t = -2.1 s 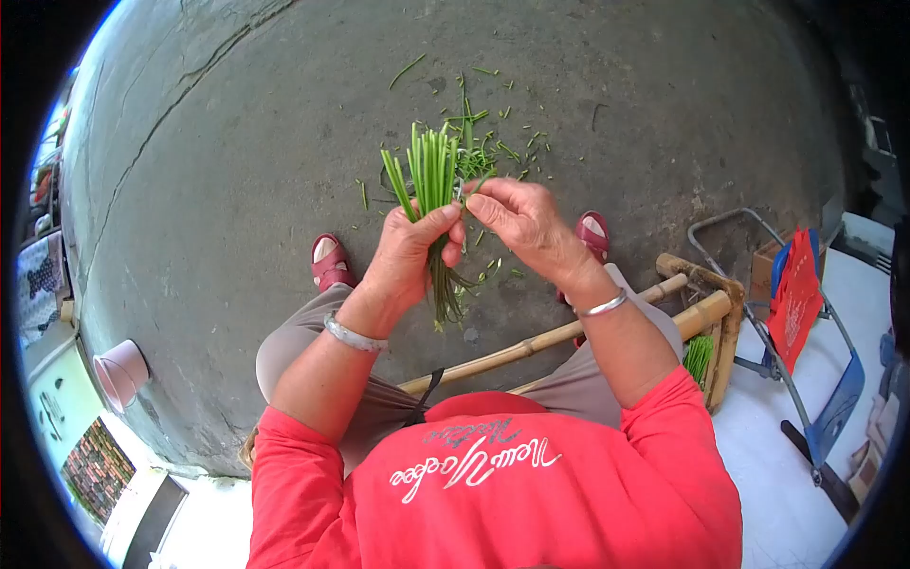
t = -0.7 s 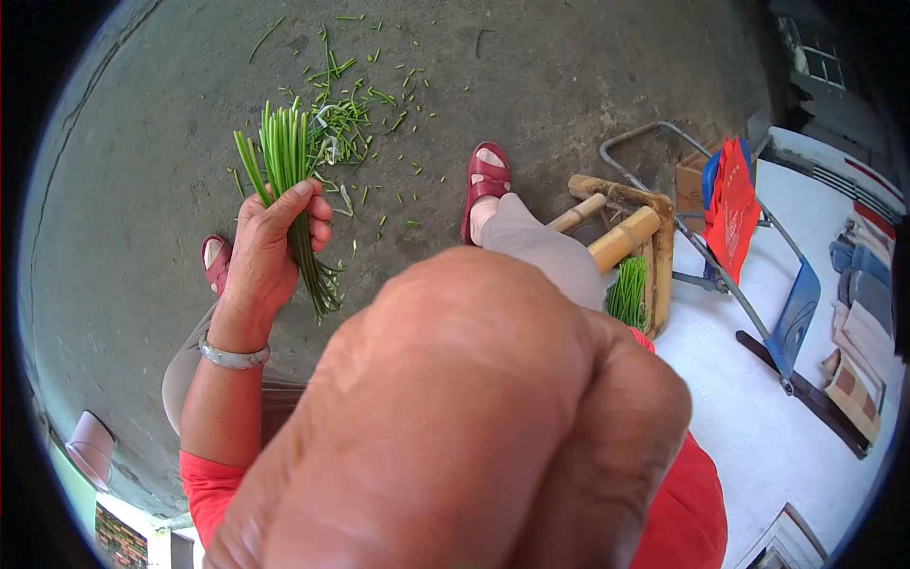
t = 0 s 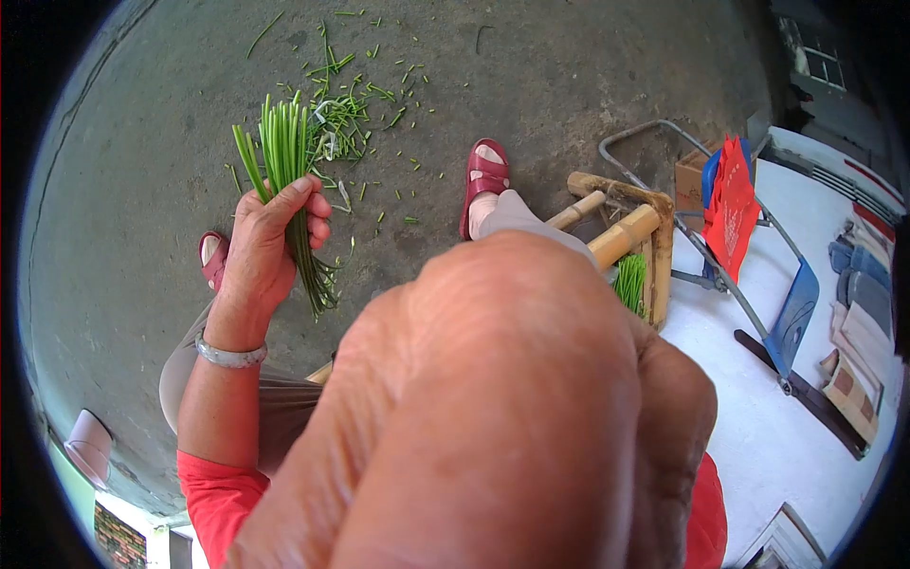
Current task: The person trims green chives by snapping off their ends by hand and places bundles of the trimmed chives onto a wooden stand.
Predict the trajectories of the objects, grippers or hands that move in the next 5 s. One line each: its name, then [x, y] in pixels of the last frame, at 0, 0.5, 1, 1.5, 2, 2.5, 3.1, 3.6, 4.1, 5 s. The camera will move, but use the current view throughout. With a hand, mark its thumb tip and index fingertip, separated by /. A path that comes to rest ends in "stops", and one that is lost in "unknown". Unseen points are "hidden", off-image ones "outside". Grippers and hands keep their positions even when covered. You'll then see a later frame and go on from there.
bunch of green chives: [287, 174] [287, 171] [284, 171] [272, 175] [278, 178] [299, 187] [295, 180] [282, 164] [273, 164] [254, 169]
left hand: [305, 179]/[318, 184] [303, 180]/[314, 187] [305, 177]/[317, 181] [283, 175]/[300, 169] [286, 184]/[303, 179] [312, 201]/[325, 208] [303, 190]/[315, 187] [289, 182]/[309, 174] [301, 186]/[304, 190] [281, 177]/[284, 185]
right hand: outside outside outside [342, 172]/[351, 169] [361, 321]/[362, 319] [361, 317]/[360, 314] [352, 280]/[355, 279] [323, 113]/[330, 129] [332, 119]/[328, 131] [331, 130]/[340, 132]

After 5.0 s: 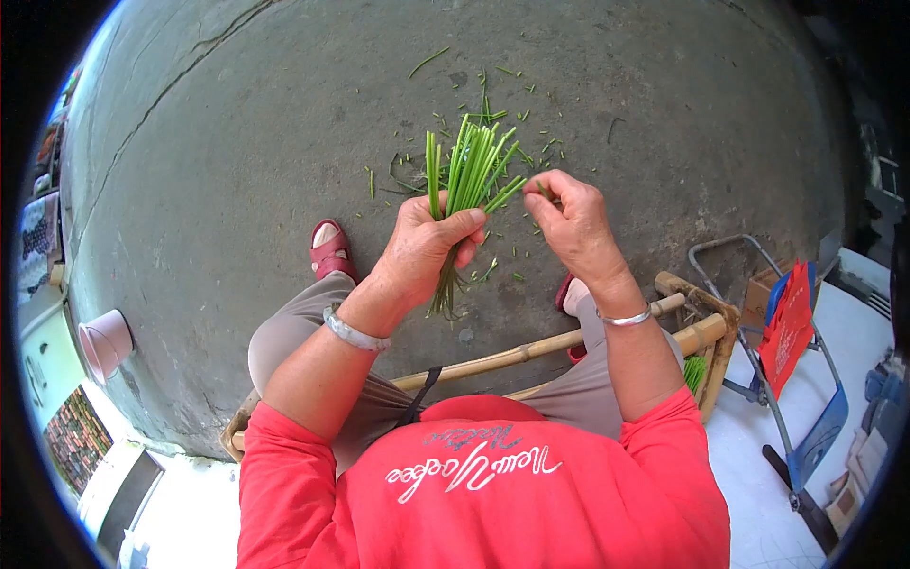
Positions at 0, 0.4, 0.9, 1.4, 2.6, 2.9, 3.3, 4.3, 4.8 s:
bunch of green chives: [461, 196] [469, 194] [483, 199] [474, 193] [481, 197] [492, 203] [473, 191] [472, 192] [483, 197]
small bunch of trimmed chives: hidden [547, 210] [572, 187] [580, 183] [581, 183] [573, 186] [576, 186] [572, 198] [583, 183]
left hand: [483, 213]/[481, 219] [489, 213]/[496, 215] [501, 230]/[504, 235] [492, 222]/[497, 229] [498, 224]/[505, 227] [506, 236]/[510, 239] [493, 218]/[495, 228] [492, 211]/[503, 217] [498, 229]/[503, 237]
right hand: [527, 192]/[531, 195] [540, 181]/[528, 195] [543, 179]/[541, 181] [548, 182]/[548, 186] [569, 165]/[553, 173] [541, 180]/[545, 184] [547, 183]/[549, 187] [551, 172]/[537, 174] [552, 172]/[546, 173]

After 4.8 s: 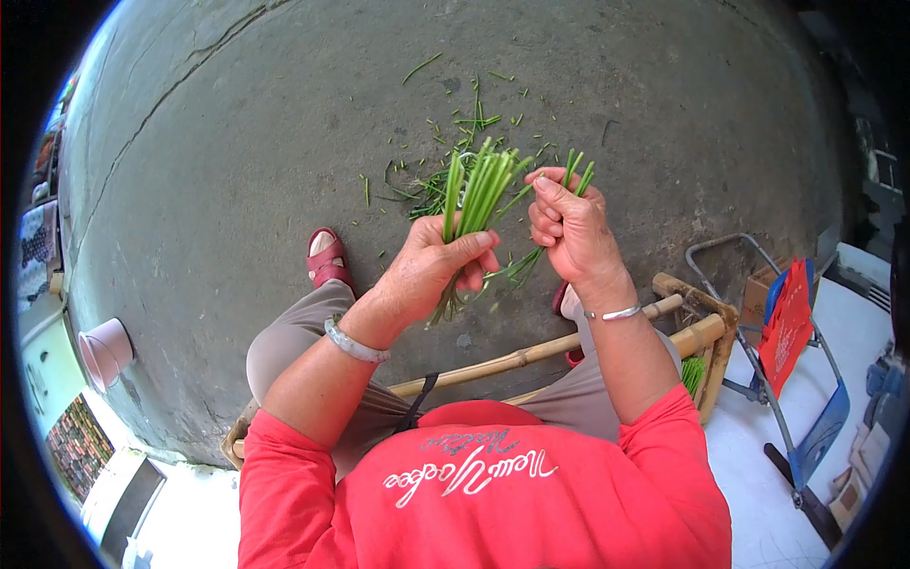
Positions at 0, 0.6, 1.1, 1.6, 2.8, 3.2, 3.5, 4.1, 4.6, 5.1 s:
bunch of green chives: [473, 205] [447, 196] [464, 201] [481, 212] [457, 200] [457, 198] [461, 202] [479, 212] [467, 205] [468, 202]
small bunch of trimmed chives: [573, 188] [551, 191] [547, 202] [578, 185] [543, 197] [543, 199] [547, 199] [548, 192] [563, 186] [565, 185]
left hand: [488, 236]/[494, 244] [472, 219]/[475, 229] [486, 223]/[495, 235] [492, 244]/[500, 254] [479, 226]/[483, 233] [481, 224]/[485, 231] [482, 227]/[488, 233] [494, 242]/[503, 250] [485, 233]/[493, 242] [484, 236]/[489, 249]
right hand: [542, 178]/[536, 179] [546, 187]/[551, 185] [522, 186]/[507, 197] [543, 176]/[536, 181] [506, 200]/[496, 203] [510, 199]/[507, 215] [513, 192]/[503, 203] [514, 194]/[521, 204] [530, 185]/[532, 198] [529, 195]/[534, 190]

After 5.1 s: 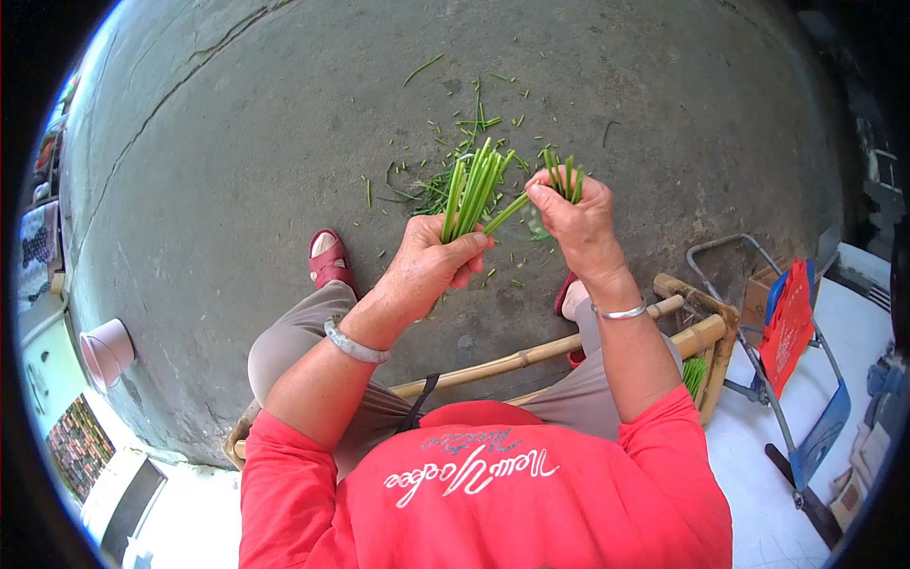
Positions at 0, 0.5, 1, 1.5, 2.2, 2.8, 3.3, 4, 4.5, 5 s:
bunch of green chives: [469, 203] [451, 195] [458, 198] [455, 198] [461, 205] [472, 209] [453, 196] [446, 195] [467, 209] [459, 203]
small bunch of trimmed chives: [566, 186] [552, 185] [561, 185] [555, 190] [536, 202] [573, 185] [579, 181] [543, 193] [561, 185] [563, 187]
left hand: [485, 237]/[491, 250] [475, 226]/[480, 235] [479, 229]/[484, 238] [475, 228]/[481, 239] [485, 234]/[493, 242] [490, 237]/[497, 253] [479, 222]/[485, 232] [474, 222]/[481, 230] [487, 232]/[495, 243] [485, 228]/[495, 235]
right hand: [530, 196]/[535, 191] [525, 191]/[529, 196] [529, 190]/[523, 184] [530, 193]/[532, 190] [503, 203]/[496, 217] [550, 169]/[537, 182] [544, 177]/[546, 179] [515, 193]/[509, 204] [538, 180]/[526, 186] [530, 186]/[534, 196]

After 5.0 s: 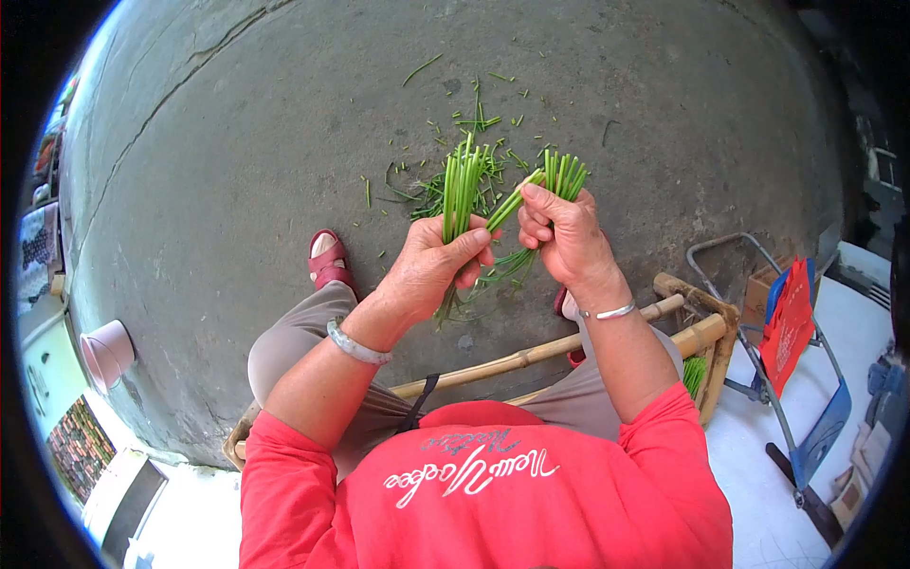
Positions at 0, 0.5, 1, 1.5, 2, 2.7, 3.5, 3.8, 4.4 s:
bunch of green chives: [459, 203] [451, 198] [440, 195] [452, 198] [453, 197] [451, 198] [454, 199] [459, 204] [448, 196]
left hand: [485, 228]/[495, 235] [480, 225]/[485, 229] [470, 217]/[476, 221] [481, 226]/[484, 229] stops
right hand: [530, 185]/[534, 196] [544, 178]/[541, 179] [542, 190]/[549, 181] [538, 180]/[533, 177] [538, 187]/[537, 187] [552, 171]/[561, 191] [544, 193]/[546, 170] [533, 192]/[533, 186] [546, 179]/[555, 191]

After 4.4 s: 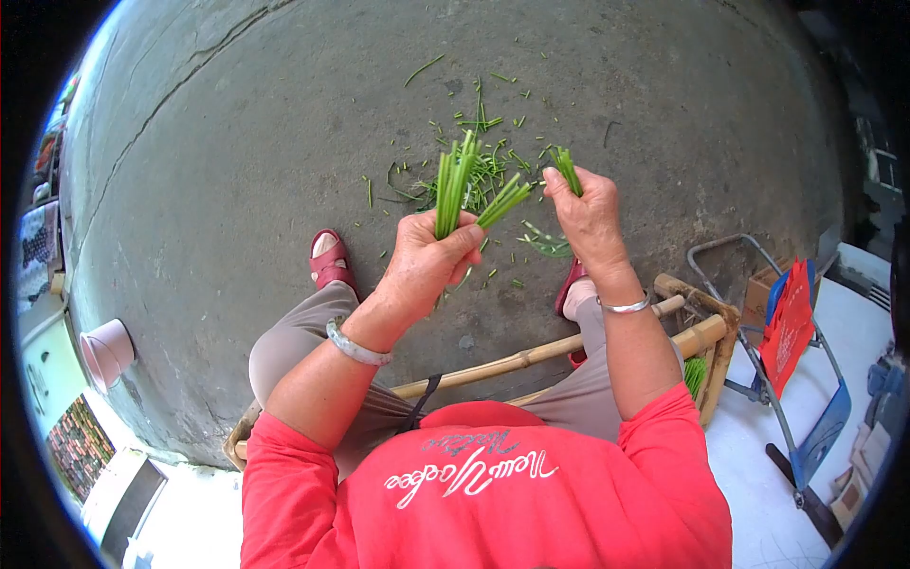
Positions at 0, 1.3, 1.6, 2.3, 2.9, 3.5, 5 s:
bunch of green chives: [452, 196] [464, 206] [442, 186] [310, 161] [313, 150] [333, 163] [488, 198]
small bunch of trimmed chives: [569, 175] [545, 196] [587, 185] [649, 178] [640, 169] [641, 176] [610, 181]
left hand: [481, 229]/[483, 232] [491, 236]/[495, 237] [471, 208]/[480, 216] [311, 150]/[330, 137] [321, 148]/[334, 124] [337, 153]/[357, 145] [488, 226]/[501, 224]
right hand: [549, 180]/[558, 192] [521, 198]/[515, 204] [565, 166]/[548, 175] [634, 151]/[620, 144] [623, 147]/[599, 143] [619, 148]/[598, 151] [569, 178]/[556, 172]

